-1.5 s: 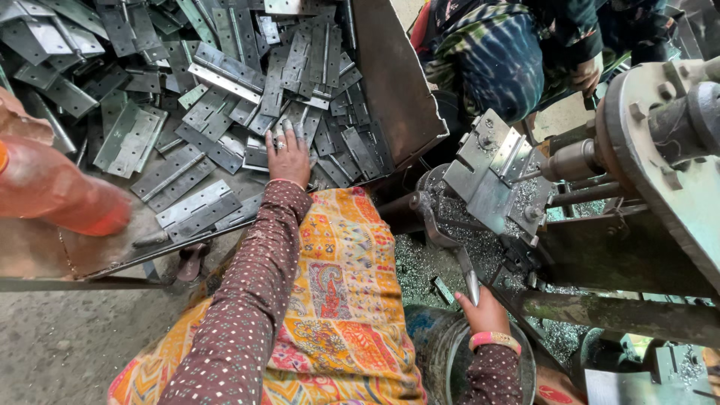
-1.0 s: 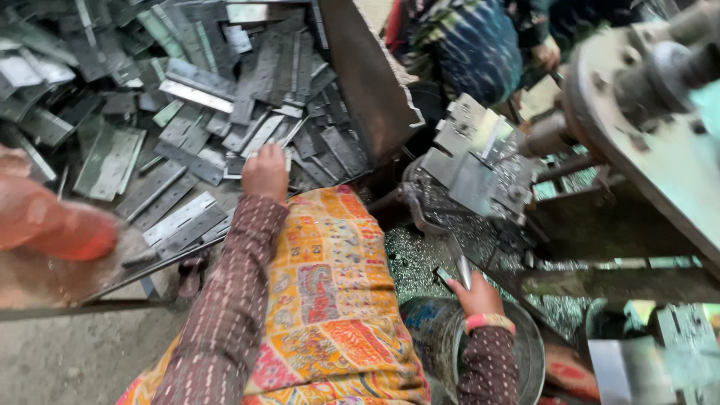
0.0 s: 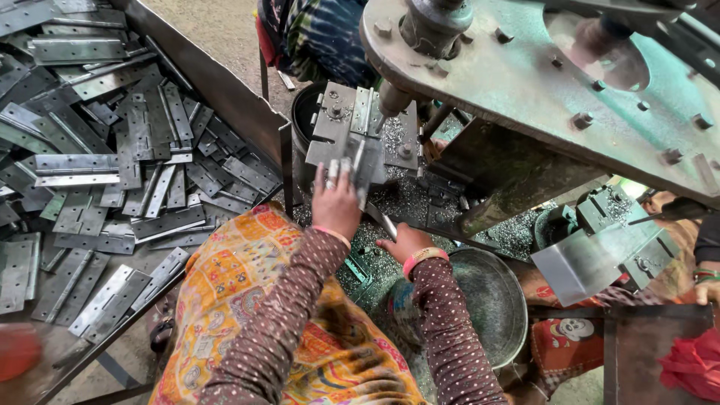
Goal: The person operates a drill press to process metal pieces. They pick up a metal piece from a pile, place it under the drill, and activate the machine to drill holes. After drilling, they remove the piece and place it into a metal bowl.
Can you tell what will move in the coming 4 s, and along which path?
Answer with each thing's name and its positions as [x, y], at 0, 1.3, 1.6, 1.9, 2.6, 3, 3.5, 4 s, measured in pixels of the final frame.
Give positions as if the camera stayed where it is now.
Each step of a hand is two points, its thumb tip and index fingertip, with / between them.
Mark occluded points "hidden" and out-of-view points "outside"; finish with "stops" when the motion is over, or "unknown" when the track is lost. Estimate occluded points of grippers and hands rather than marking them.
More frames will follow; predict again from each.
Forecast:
steel hinge: [360, 160] [363, 126] [367, 112] [370, 116] [363, 128] [379, 162] [345, 136] [365, 133]
left hand: [364, 189]/[344, 172] [366, 154]/[353, 143] [367, 145]/[360, 143] [366, 144]/[358, 147] [362, 166]/[352, 173] [371, 174]/[368, 168] [353, 152]/[341, 127] [362, 157]/[358, 141]
right hand: [378, 242]/[402, 237] [378, 254]/[395, 253] [379, 252]/[394, 249] [382, 254]/[397, 252] [393, 213]/[408, 208] [406, 202]/[424, 197] [405, 205]/[422, 200] [378, 248]/[396, 236]

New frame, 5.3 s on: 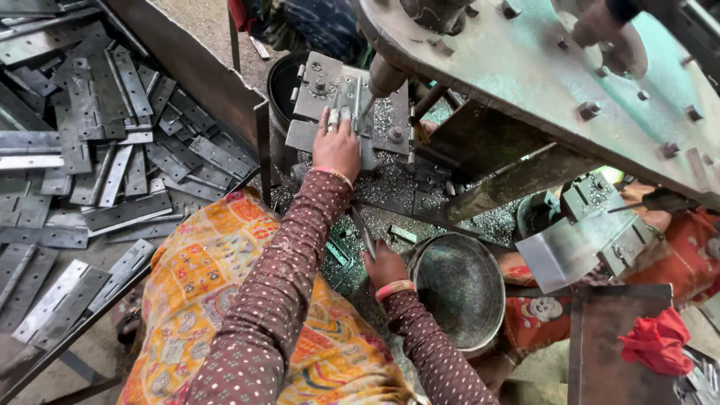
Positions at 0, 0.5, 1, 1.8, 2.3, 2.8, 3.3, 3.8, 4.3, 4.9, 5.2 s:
drill press feed lever: [363, 231] [370, 229] [374, 207] [383, 203] [376, 213] [378, 210] [372, 220] [372, 217] [379, 207] [377, 207] [371, 224]
steel hinge: [354, 102] [357, 90] [361, 79] [361, 79] [361, 79] [361, 79] [361, 79] [361, 79] [361, 79] hidden hidden
steel hinge: hidden hidden hidden [122, 183] [212, 139] [357, 144] [358, 124] [358, 121] [357, 119] [359, 113] [358, 111]
left hand: [355, 134]/[347, 128] [354, 128]/[345, 130] [257, 155]/[253, 144] [148, 185]/[145, 185] [216, 166]/[205, 159] [361, 171]/[348, 141] [355, 153]/[350, 140] [358, 154]/[351, 147] [359, 148]/[349, 143] [356, 144]/[349, 139] [354, 147]/[347, 145]
right hand: [362, 252]/[375, 246] [370, 252]/[385, 253] [378, 231]/[397, 235] [383, 225]/[399, 221] [375, 234]/[392, 234] [373, 231]/[392, 229] [372, 243]/[387, 243] [373, 239]/[387, 237] [379, 234]/[396, 230] [377, 233]/[393, 230] [369, 247]/[382, 247]

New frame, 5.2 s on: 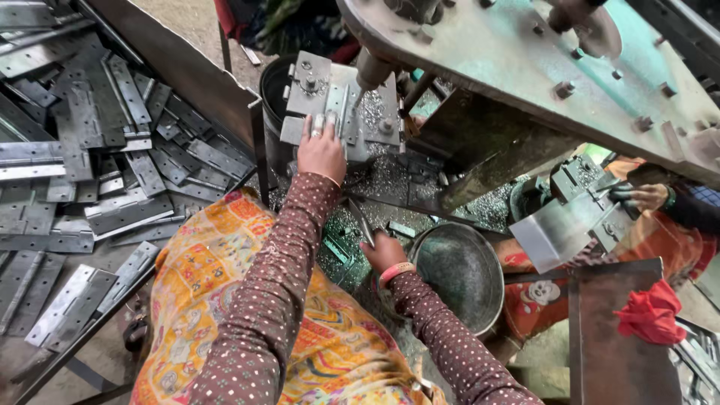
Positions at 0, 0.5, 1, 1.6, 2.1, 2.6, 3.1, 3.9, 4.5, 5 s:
drill press feed lever: [361, 222] [357, 229] [363, 226] [373, 209] [370, 206] [371, 208] [361, 222] [362, 224] [359, 225] [365, 218]
steel hinge: [341, 110] [340, 99] [346, 82] [347, 155] [342, 122] [332, 136] [339, 128] [342, 115] [342, 101] [343, 88]
left hand: [338, 146]/[332, 144] [342, 138]/[338, 135] [342, 122]/[335, 130] [345, 181]/[342, 169] [359, 129]/[351, 132] [341, 159]/[318, 139] [339, 149]/[330, 137] [339, 140]/[331, 129] [345, 133]/[339, 131] [340, 125]/[333, 131]
right hand: [360, 245]/[373, 243] [359, 250]/[368, 248] [362, 248]/[376, 247] [382, 194]/[397, 188] [392, 190]/[406, 185] [382, 195]/[398, 190] [359, 240]/[380, 230] [360, 246]/[373, 242] [361, 247]/[372, 242] [366, 245]/[377, 238]

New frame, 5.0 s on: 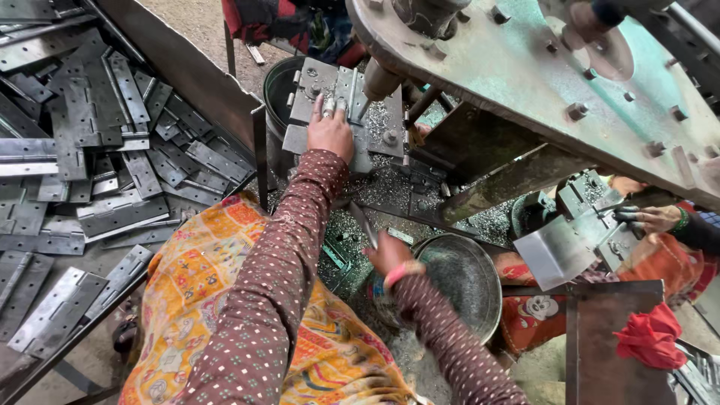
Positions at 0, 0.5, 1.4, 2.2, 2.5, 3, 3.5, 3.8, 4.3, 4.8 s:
drill press feed lever: [364, 225] [368, 217] [366, 211] [363, 220] [367, 216] [361, 231] [364, 230] [369, 218] [364, 223] [363, 235]
steel hinge: [138, 174] [138, 174] [138, 178] [301, 131] [345, 151] [347, 135] [347, 118] [345, 118] [349, 111] [351, 110]
left hand: [345, 130]/[337, 136] [291, 152]/[285, 147] [142, 188]/[142, 178] [289, 137]/[278, 120] [345, 186]/[339, 172] [343, 163]/[336, 156] [349, 146]/[337, 126] [346, 148]/[339, 142] stops
right hand: [365, 252]/[376, 245] [369, 239]/[387, 239] [367, 235]/[381, 233] [363, 244]/[381, 238] [362, 240]/[384, 227] [360, 257]/[373, 255] [361, 253]/[377, 252] [364, 242]/[384, 235] [362, 249]/[379, 243] [361, 255]/[374, 252]

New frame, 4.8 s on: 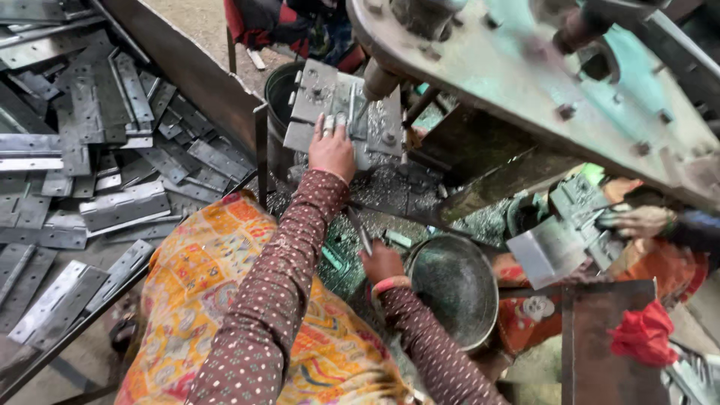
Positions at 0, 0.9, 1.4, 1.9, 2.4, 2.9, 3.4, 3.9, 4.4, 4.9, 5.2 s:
drill press feed lever: [360, 232] [362, 210] [369, 214] [372, 214] [361, 210] [364, 216] [357, 227] [359, 234] [358, 230] [385, 221] [393, 229]
steel hinge: [349, 107] [340, 106] [336, 128] [316, 123] [336, 131] [341, 125] [342, 114] [351, 107] [347, 85] [354, 87] [354, 87]
left hand: [344, 142]/[338, 137] [342, 146]/[334, 152] [358, 155]/[347, 148] [326, 144]/[304, 122] [340, 160]/[332, 141] [339, 153]/[332, 142] [340, 154]/[332, 144] [347, 143]/[341, 134] [345, 118]/[341, 114] [362, 211]/[363, 198] [368, 221]/[365, 205]
right hand: [359, 252]/[371, 249] [367, 211]/[385, 213] [391, 195]/[412, 190] [386, 199]/[405, 192] [361, 218]/[382, 204] [364, 236]/[380, 231] [353, 251]/[371, 244] [357, 255]/[370, 250] [358, 252]/[370, 249] [393, 199]/[389, 190] [391, 203]/[387, 202]

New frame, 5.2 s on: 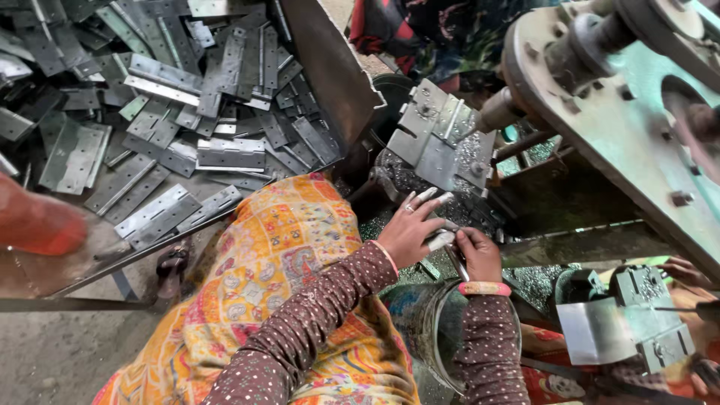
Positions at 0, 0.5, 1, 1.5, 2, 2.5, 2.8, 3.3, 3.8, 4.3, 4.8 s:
drill press feed lever: [453, 256] [444, 226] [446, 225] [449, 232] [444, 231] [448, 232] [449, 231] [444, 229] [433, 231] [429, 241] [440, 233]
steel hinge: [191, 117] [191, 117] [194, 97] [212, 117] [428, 105] [444, 154] [449, 151] [446, 156] [459, 146] [451, 130] [462, 154]
left hand: [446, 240]/[446, 224] [301, 119]/[287, 98] [209, 92]/[204, 79] [211, 144]/[210, 132] [396, 132]/[396, 115] [414, 171]/[414, 149] [413, 167]/[416, 148] [430, 168]/[418, 142] [441, 171]/[434, 165] [428, 149]/[429, 136] [450, 184]/[435, 161]
right hand: [460, 232]/[455, 230] [461, 225]/[466, 216] [462, 226]/[469, 220] [466, 231]/[474, 223] [458, 237]/[470, 230] [457, 236]/[468, 228] [458, 237]/[469, 227] [450, 237]/[464, 229] [422, 253]/[442, 247] [422, 264]/[439, 263] [430, 259]/[450, 255]

